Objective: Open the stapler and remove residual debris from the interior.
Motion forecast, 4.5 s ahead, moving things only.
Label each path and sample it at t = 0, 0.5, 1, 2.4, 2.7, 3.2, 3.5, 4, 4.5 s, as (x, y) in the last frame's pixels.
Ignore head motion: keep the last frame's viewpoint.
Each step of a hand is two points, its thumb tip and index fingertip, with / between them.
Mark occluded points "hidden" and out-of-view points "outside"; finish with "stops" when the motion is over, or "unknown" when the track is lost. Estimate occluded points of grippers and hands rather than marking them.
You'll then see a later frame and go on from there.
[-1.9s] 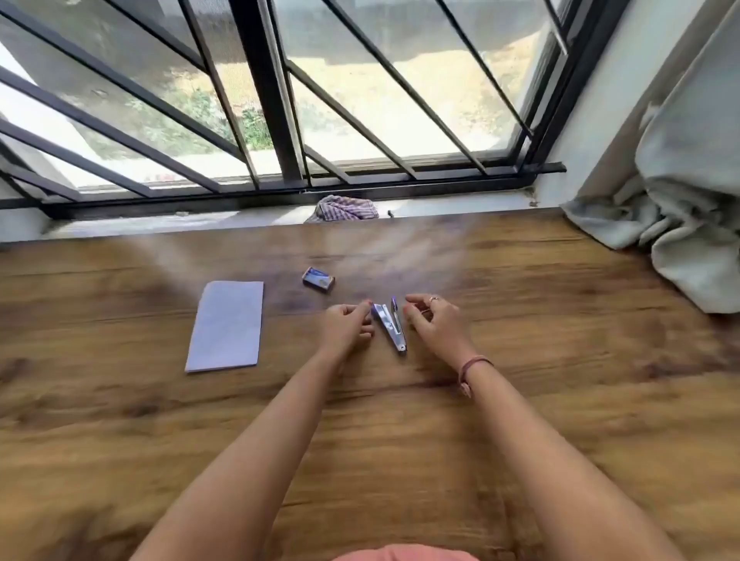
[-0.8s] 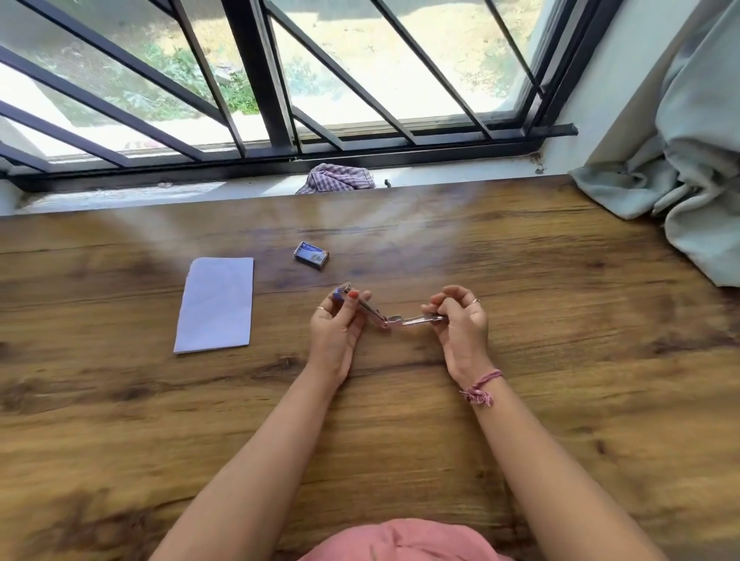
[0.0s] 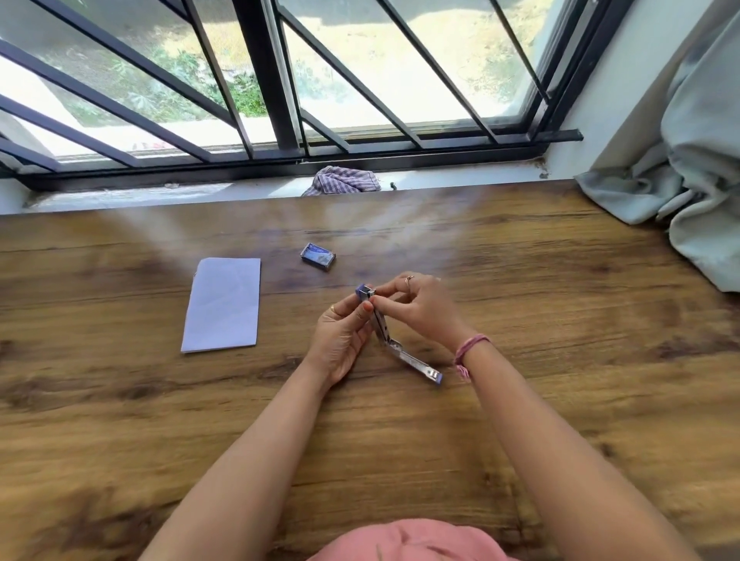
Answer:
metal stapler with blue tips: (391, 341) (387, 332) (383, 328) (395, 333) (403, 333) (396, 329) (376, 333) stops
left hand: (372, 307)/(378, 291) (369, 306)/(372, 293) (350, 304)/(349, 295) (361, 329)/(364, 310) (371, 316)/(368, 272) (377, 296)/(388, 284) (373, 298)/(394, 297) (378, 297)/(393, 294) (375, 294)/(387, 294)
right hand: (371, 301)/(374, 295) (371, 303)/(380, 298) (414, 325)/(418, 303) (389, 308)/(392, 306) (392, 310)/(390, 308) (387, 303)/(386, 303) (382, 293)/(381, 287) (384, 288)/(381, 277) (378, 298)/(378, 293)

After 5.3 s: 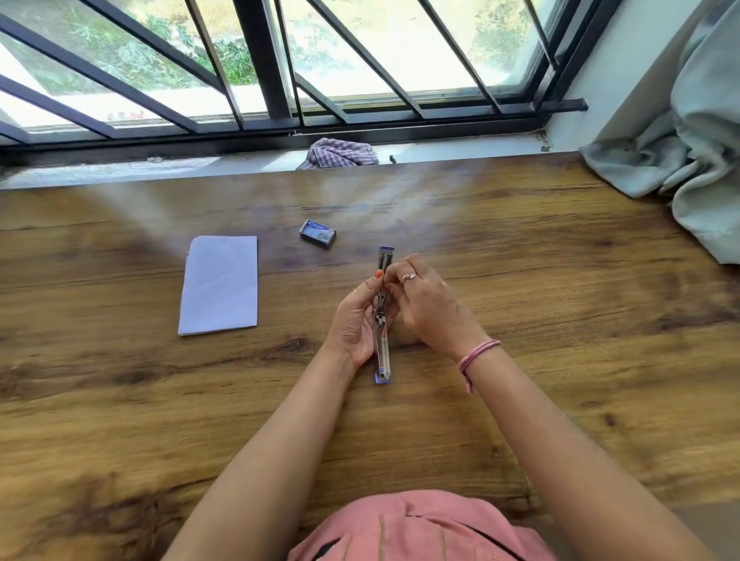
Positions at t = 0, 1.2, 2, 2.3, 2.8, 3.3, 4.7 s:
right hand: (392, 284)/(386, 277) (374, 315)/(374, 317) (432, 258)/(410, 229) (431, 267)/(406, 238) (432, 273)/(403, 247) (434, 266)/(405, 238) (425, 270)/(407, 235)

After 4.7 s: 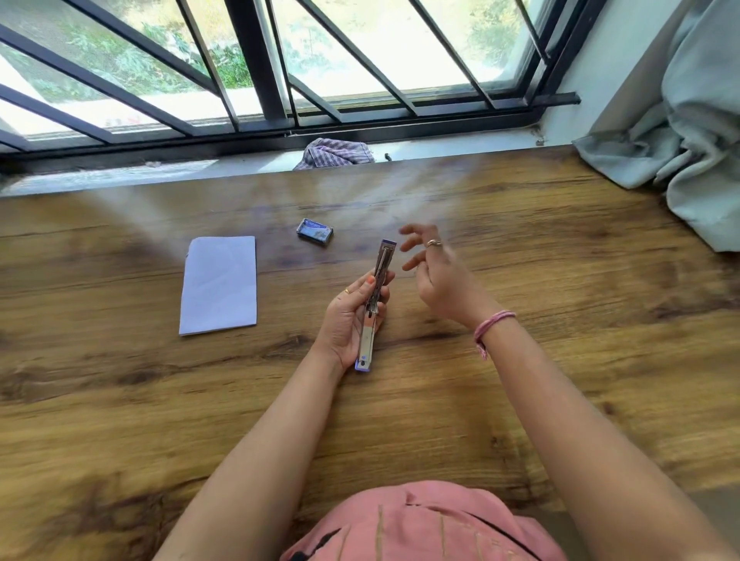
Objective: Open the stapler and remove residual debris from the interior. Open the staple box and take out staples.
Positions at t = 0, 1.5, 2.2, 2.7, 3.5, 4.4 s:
metal stapler with blue tips: (372, 307) (361, 274) (357, 285) (375, 258) (394, 252) (381, 239)
left hand: (375, 282)/(387, 271) (367, 280)/(373, 253) (361, 273)/(376, 273) (342, 271)/(343, 245) (366, 254)/(363, 230) (297, 250)/(298, 217)
right hand: (421, 264)/(402, 230) (427, 277)/(412, 247) (401, 253)/(395, 235) (427, 251)/(425, 244) (412, 291)/(425, 281) (378, 267)/(379, 255)

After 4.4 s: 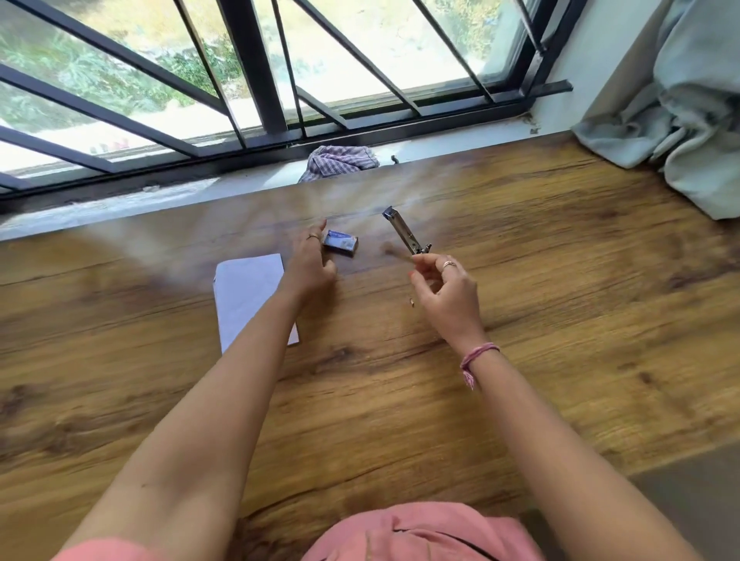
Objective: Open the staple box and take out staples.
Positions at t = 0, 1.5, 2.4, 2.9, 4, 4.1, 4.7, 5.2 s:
blue staple box sleeve: (340, 242) (367, 312) (368, 297) hidden (368, 297) (368, 297) (365, 299) (347, 311)
white inner tray of staple box: hidden (347, 320) (344, 326) (338, 331) (342, 323) (341, 322) (337, 315) (331, 320)
left hand: (326, 262)/(321, 229) (364, 327)/(351, 295) (342, 341)/(327, 302) (341, 342)/(328, 303) (339, 338)/(325, 301) (338, 337)/(323, 300) stops
right hand: (416, 271)/(415, 259) (368, 315)/(373, 298) (368, 280)/(367, 273) (343, 320)/(346, 317) (396, 343)/(392, 337) (400, 318)/(397, 312) (385, 301)/(371, 284) (366, 314)/(351, 296)

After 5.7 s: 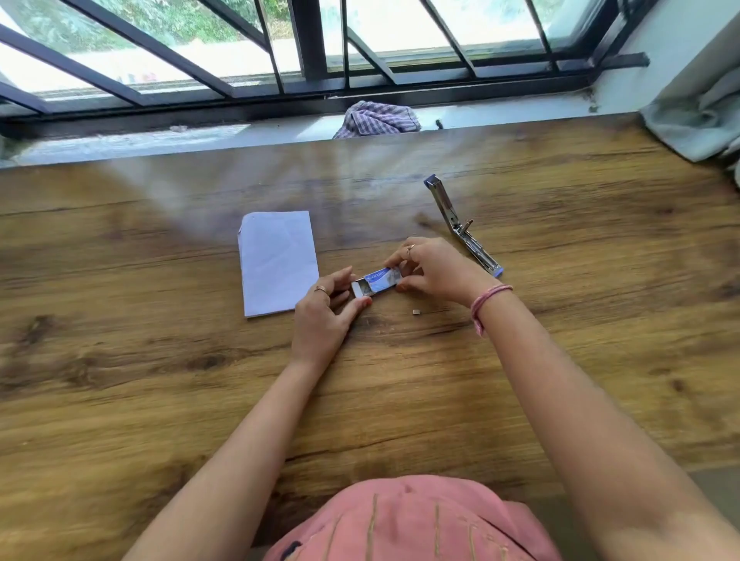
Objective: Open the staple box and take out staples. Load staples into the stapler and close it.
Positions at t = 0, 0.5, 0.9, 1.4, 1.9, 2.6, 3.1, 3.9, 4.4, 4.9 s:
metal stapler with blue tips: (459, 229) (459, 229) (459, 229) (459, 229) (459, 229) (459, 229) (459, 229) (459, 229) (461, 228) (466, 245)
blue staple box sleeve: (383, 279) (396, 272) (398, 273) (394, 277) (397, 274) (373, 282) (374, 278) (374, 246) stops
short strip of staples: (415, 312) (415, 312) (415, 312) (415, 312) (415, 312) (415, 312) (415, 312) (434, 301) (476, 315) (482, 316)
left hand: (367, 299)/(350, 268) (367, 299)/(350, 270) (367, 300)/(349, 269) (368, 302)/(349, 266) (360, 302)/(346, 264) (362, 301)/(346, 263) (368, 295)/(354, 265) (436, 224)/(404, 195) (447, 214)/(432, 196) (458, 241)/(447, 211)
right hand: (400, 283)/(386, 264) (462, 256)/(457, 248) (447, 295)/(443, 281) (383, 286)/(384, 279) (426, 275)/(413, 251) (393, 288)/(389, 270) (428, 295)/(422, 280) (440, 304)/(441, 301) (486, 319)/(479, 308) (484, 320)/(486, 309)

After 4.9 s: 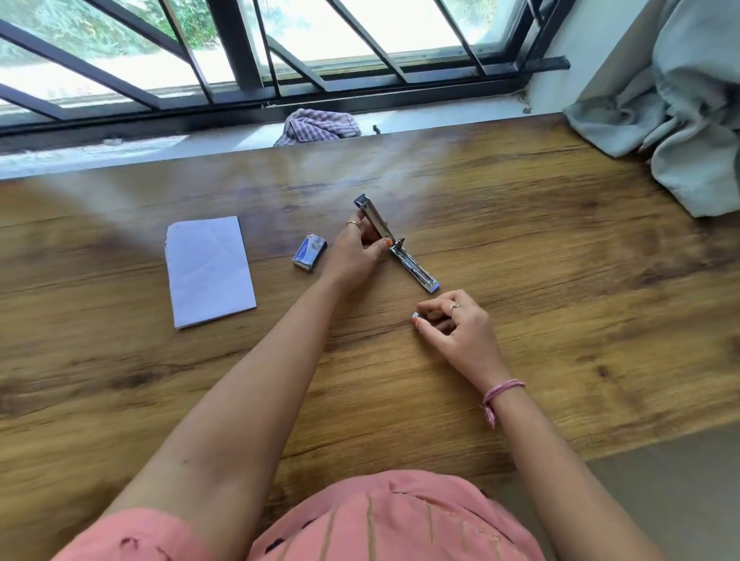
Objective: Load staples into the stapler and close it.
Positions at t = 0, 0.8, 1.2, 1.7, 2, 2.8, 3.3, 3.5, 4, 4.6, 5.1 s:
metal stapler with blue tips: (395, 246) (356, 273) (345, 281) (342, 294) (342, 296) (340, 286) (341, 285) (343, 283) (342, 284) (339, 285) (335, 287)
short strip of staples: (415, 316) (413, 287) (381, 288) (379, 299) (378, 300) (382, 297) hidden hidden hidden hidden hidden
left hand: (390, 243)/(379, 214) (345, 268)/(350, 243) (337, 280)/(341, 245) (340, 293)/(342, 256) (338, 291)/(339, 256) (334, 280)/(337, 243) (332, 279)/(340, 243) (333, 276)/(341, 241) (331, 276)/(340, 240) (330, 277)/(337, 243) (352, 296)/(327, 241)
right hand: (416, 319)/(418, 309) (414, 293)/(416, 283) (385, 295)/(388, 280) (382, 306)/(383, 289) (383, 308)/(385, 291) (403, 305)/(385, 292) (418, 311)/(396, 305) (402, 323)/(381, 304) (406, 330)/(391, 306) (407, 340)/(408, 291) (387, 336)/(395, 285)

